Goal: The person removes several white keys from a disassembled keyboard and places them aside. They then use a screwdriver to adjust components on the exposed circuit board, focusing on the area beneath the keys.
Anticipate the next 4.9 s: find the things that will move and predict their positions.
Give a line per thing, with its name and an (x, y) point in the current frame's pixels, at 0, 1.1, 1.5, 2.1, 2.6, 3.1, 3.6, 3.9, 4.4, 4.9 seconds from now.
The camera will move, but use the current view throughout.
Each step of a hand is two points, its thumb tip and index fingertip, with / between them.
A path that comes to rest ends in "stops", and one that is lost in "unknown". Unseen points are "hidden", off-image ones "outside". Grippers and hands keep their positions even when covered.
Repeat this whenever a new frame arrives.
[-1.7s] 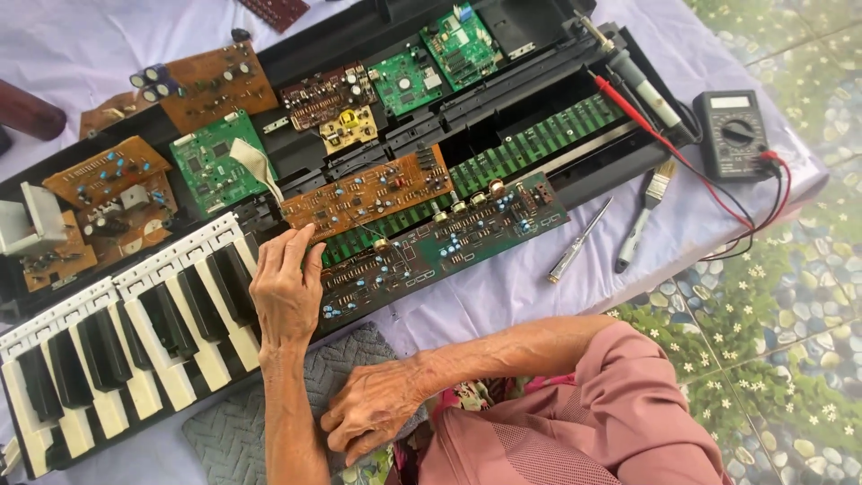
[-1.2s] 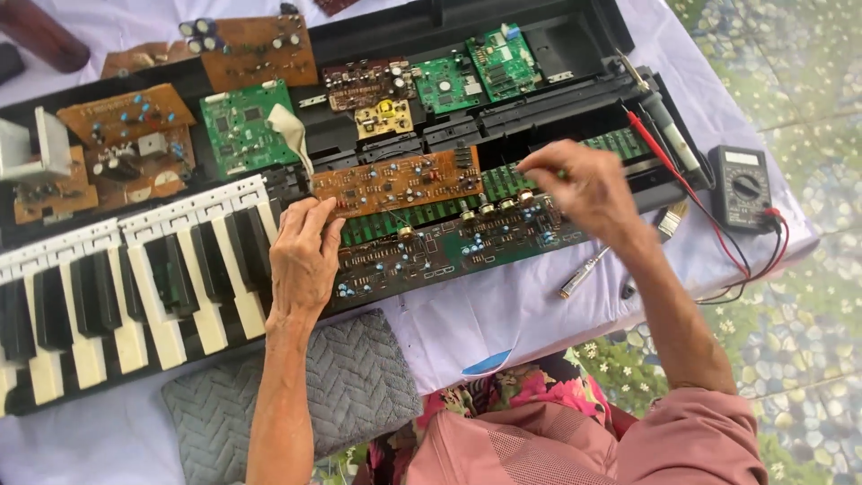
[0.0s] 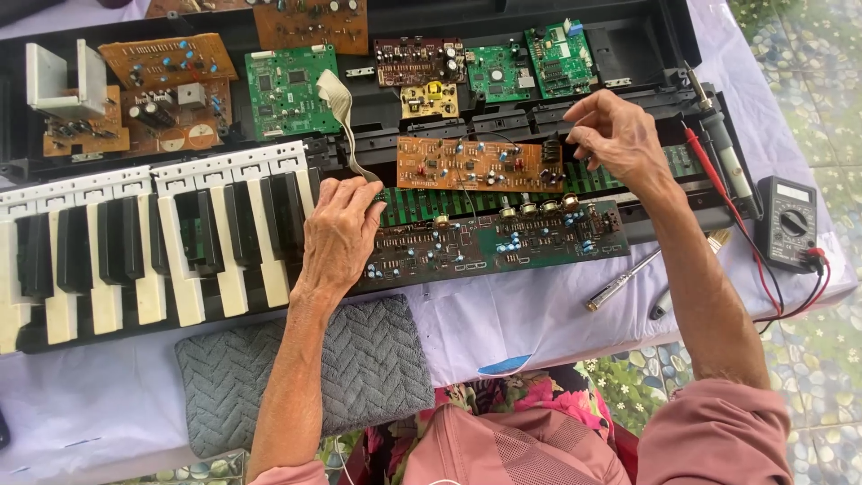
long orange circuit board: (481, 164) (477, 162) (477, 162) (474, 164) (497, 159) (504, 163) stops
long dark green circuit board with knobs: (492, 244) (519, 236) (515, 239) (515, 239) (515, 239) (515, 239) (521, 233) (521, 234) (521, 230) (518, 228)
left hand: (382, 203)/(377, 181) (406, 227)/(392, 201) (400, 222)/(394, 204) (397, 223)/(391, 207) (399, 225)/(388, 202) (427, 278)/(410, 204) (427, 287)/(427, 222) (426, 285)/(425, 223) (426, 278)/(423, 212) (430, 279)/(424, 213)
right hand: (576, 128)/(573, 117) (627, 251)/(621, 179) (518, 192)/(511, 135) (506, 187)/(469, 131) (528, 173)/(495, 120) (546, 218)/(531, 149) (609, 247)/(620, 181) (610, 251)/(619, 181) (618, 250)/(620, 172) (615, 244)/(616, 175)

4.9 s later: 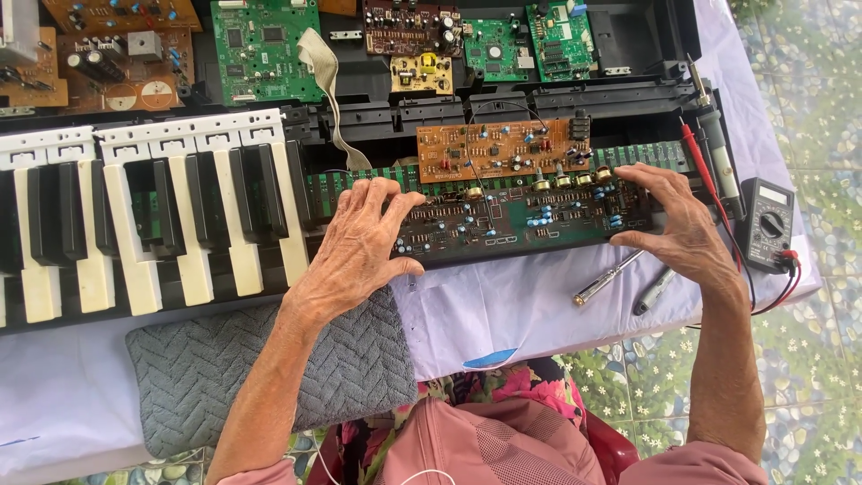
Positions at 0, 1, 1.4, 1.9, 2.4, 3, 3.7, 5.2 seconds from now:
clear tester screwdriver with gold cap: (609, 275) (605, 278) (702, 192) (754, 168) (672, 286) (667, 184) (556, 126) (567, 145)
left hand: (420, 271)/(419, 201) (414, 219)/(408, 188) (407, 207)/(404, 180) (413, 206)/(409, 183) (411, 209)/(409, 187) (422, 221)/(412, 184) (430, 277)/(429, 181) (432, 271)/(426, 184)
right hand: (612, 242)/(619, 171) (595, 290)/(586, 281) (722, 176)/(790, 147) (733, 167)/(735, 154) (650, 297)/(669, 278) (700, 175)/(660, 171) (556, 131)/(556, 119) (595, 136)/(604, 116)

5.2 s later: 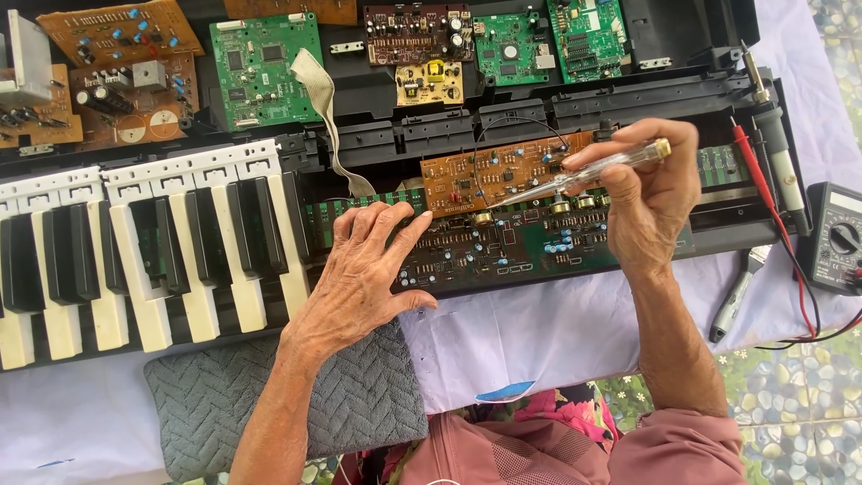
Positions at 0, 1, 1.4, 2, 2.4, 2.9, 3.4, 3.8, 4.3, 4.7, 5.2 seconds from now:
clear tester screwdriver with gold cap: (582, 175) (538, 195) (536, 198) (545, 192) (540, 193) (608, 165) (716, 138) (671, 138) (674, 139) (621, 152) (630, 148)
left hand: (437, 304)/(427, 215) (438, 303)/(426, 217) (439, 304)/(427, 217) (421, 266)/(417, 211) (363, 236)/(377, 223) (400, 239)/(395, 223) (427, 258)/(422, 216) (432, 265)/(425, 213) (433, 257)/(430, 207) stops
right hand: (614, 167)/(626, 138) (563, 187)/(562, 173) (558, 189)/(558, 175) (578, 182)/(573, 165) (572, 182)/(569, 168) (647, 171)/(647, 146) (741, 128)/(744, 108) (688, 113)/(687, 114) (700, 113)/(695, 111) (621, 129)/(622, 121) (626, 141)/(623, 140)

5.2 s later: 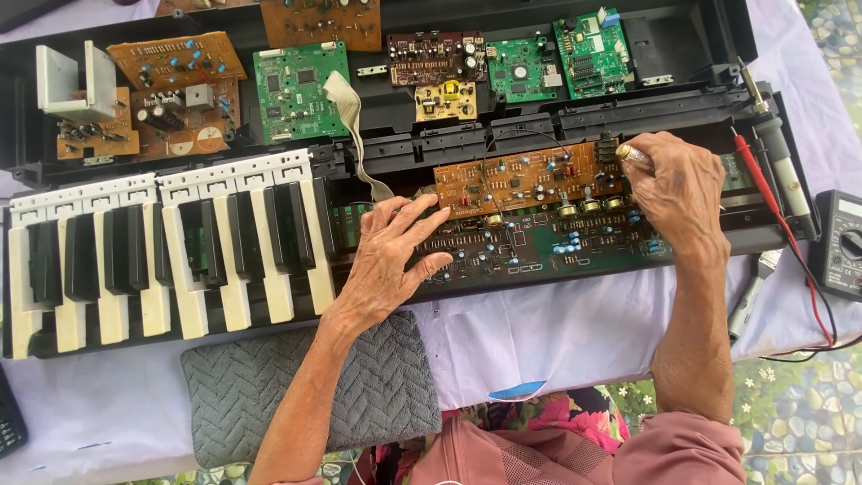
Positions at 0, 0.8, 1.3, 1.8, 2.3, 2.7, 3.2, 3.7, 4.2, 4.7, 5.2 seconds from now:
clear tester screwdriver with gold cap: (633, 159) (612, 166) (615, 163) (618, 161) (642, 155) (646, 156) (725, 189) (665, 180) (642, 182) (614, 186) (613, 187)
left hand: (451, 259)/(446, 210) (441, 261)/(424, 202) (451, 304)/(434, 214) (449, 302)/(435, 231) (454, 295)/(436, 224) (463, 295)/(434, 223) (461, 297)/(438, 219) (463, 282)/(444, 228) (480, 300)/(462, 279) (502, 314)/(484, 299) (498, 316)/(488, 303)
right hand: (629, 153)/(627, 152) (607, 161)/(601, 155) (609, 160)/(602, 151) (607, 159)/(602, 150) (619, 146)/(623, 145) (617, 149)/(628, 151) (743, 188)/(710, 143) (678, 163)/(649, 168) (646, 164)/(619, 173) (601, 171)/(591, 182) (593, 171)/(590, 185)

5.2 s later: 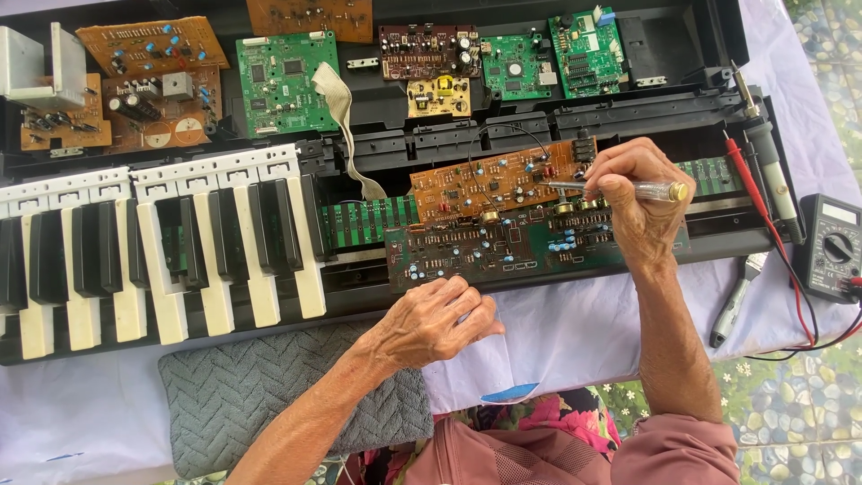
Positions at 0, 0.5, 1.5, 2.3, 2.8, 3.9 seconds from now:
clear tester screwdriver with gold cap: (616, 189) (623, 182) (662, 183) (660, 184) (661, 186) (631, 173)
left hand: (497, 320)/(486, 306) (497, 322)/(483, 306) (503, 318)/(481, 305) (502, 314)/(480, 305) (501, 313)/(479, 305) (488, 301)/(471, 287)
right hand: (597, 173)/(590, 186) (604, 161)/(601, 174) (694, 156)/(650, 176) (686, 159)/(646, 176) (687, 158)/(648, 178) (656, 159)/(625, 164)

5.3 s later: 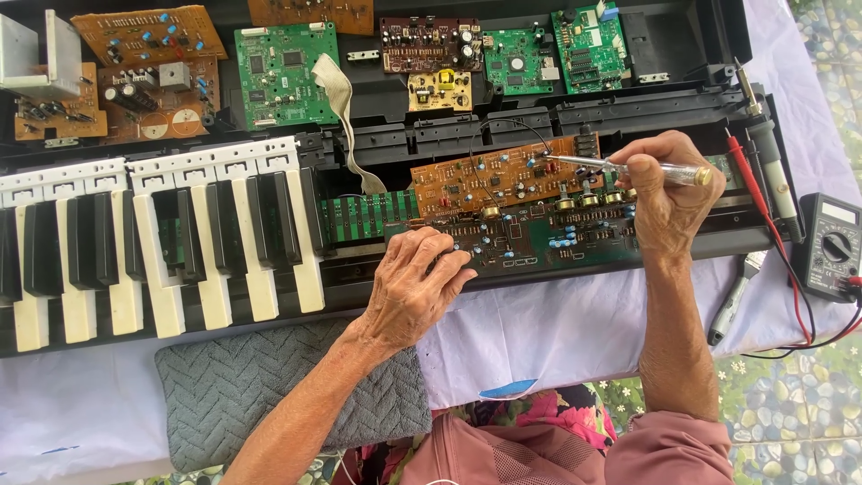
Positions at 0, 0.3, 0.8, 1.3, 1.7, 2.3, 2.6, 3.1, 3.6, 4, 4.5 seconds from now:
clear tester screwdriver with gold cap: (628, 167) (623, 168) (642, 166) (626, 163) (615, 168) (607, 171) (598, 174) (585, 176) (580, 182) stops
right hand: (640, 152)/(618, 157) (622, 154)/(609, 158) (664, 152)/(637, 155) (638, 147)/(622, 150) (626, 157)/(608, 157) (612, 166)/(597, 163) (597, 168)/(588, 167) (587, 180)/(576, 170) (578, 181)/(571, 174) stops

